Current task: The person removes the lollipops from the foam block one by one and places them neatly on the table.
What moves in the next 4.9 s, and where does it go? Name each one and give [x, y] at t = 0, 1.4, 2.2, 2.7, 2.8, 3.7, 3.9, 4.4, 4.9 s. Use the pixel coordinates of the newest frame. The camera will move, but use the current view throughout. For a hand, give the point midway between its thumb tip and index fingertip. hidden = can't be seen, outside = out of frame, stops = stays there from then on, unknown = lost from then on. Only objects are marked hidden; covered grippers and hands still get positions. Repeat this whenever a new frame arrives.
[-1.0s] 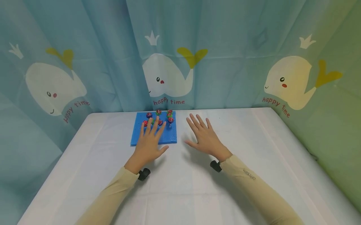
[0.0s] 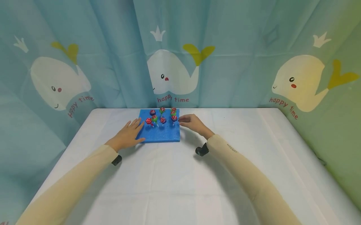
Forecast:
purple lollipop: [174, 119] [173, 121] [181, 115] [195, 112] [198, 112] [198, 118] [195, 119] stops
right hand: [178, 122] [173, 124] [179, 121] [194, 119] [197, 119] [198, 124] [196, 125] [194, 125] [193, 126]

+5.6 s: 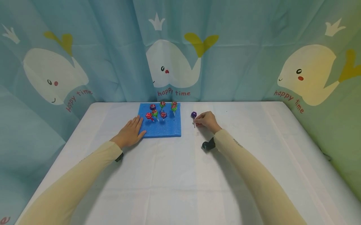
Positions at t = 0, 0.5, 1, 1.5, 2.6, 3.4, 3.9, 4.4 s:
right hand: [195, 121] [195, 121] [193, 123] [192, 123] [194, 118] [178, 112] [175, 113] [174, 113]

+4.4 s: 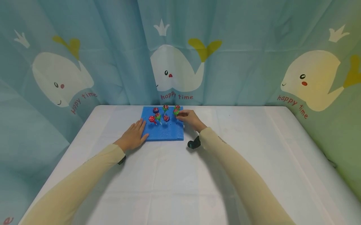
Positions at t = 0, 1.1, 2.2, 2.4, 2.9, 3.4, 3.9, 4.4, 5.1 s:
green lollipop: [177, 112] [181, 111] [192, 109] [195, 109] [200, 107] [202, 108] [203, 111] [203, 116] [202, 118]
right hand: [176, 116] [179, 114] [190, 113] [194, 114] [199, 113] [202, 115] [204, 118] [204, 121] [203, 123]

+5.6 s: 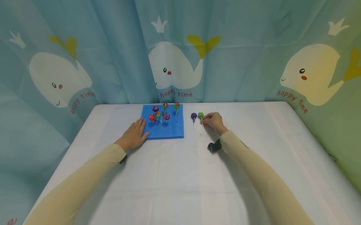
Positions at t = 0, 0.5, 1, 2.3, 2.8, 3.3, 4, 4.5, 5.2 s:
right hand: [202, 121] [203, 121] [204, 121] [186, 112] [183, 108] [180, 109] [177, 111] stops

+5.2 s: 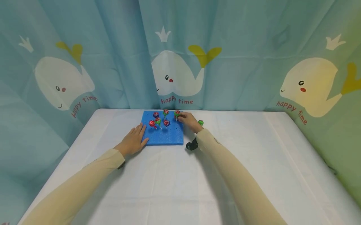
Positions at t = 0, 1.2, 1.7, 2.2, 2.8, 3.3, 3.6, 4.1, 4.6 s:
green lollipop: [177, 113] [180, 113] [181, 112] [181, 110] [182, 112] [188, 113] [193, 113] [202, 112] [207, 113]
right hand: [176, 118] [178, 116] [179, 113] [179, 113] [180, 117] [186, 118] [191, 119] [201, 118] [207, 119]

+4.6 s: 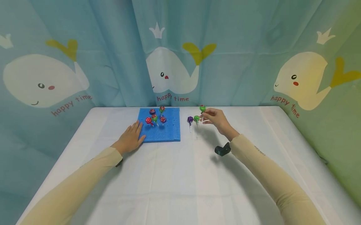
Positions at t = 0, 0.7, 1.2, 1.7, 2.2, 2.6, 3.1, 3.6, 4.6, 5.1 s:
green lollipop: [202, 109] [208, 111] [207, 114] [205, 116] stops
right hand: [202, 115] [208, 118] [208, 120] [206, 122] [205, 123] [204, 124] [207, 123] [206, 123] [206, 124] [209, 121]

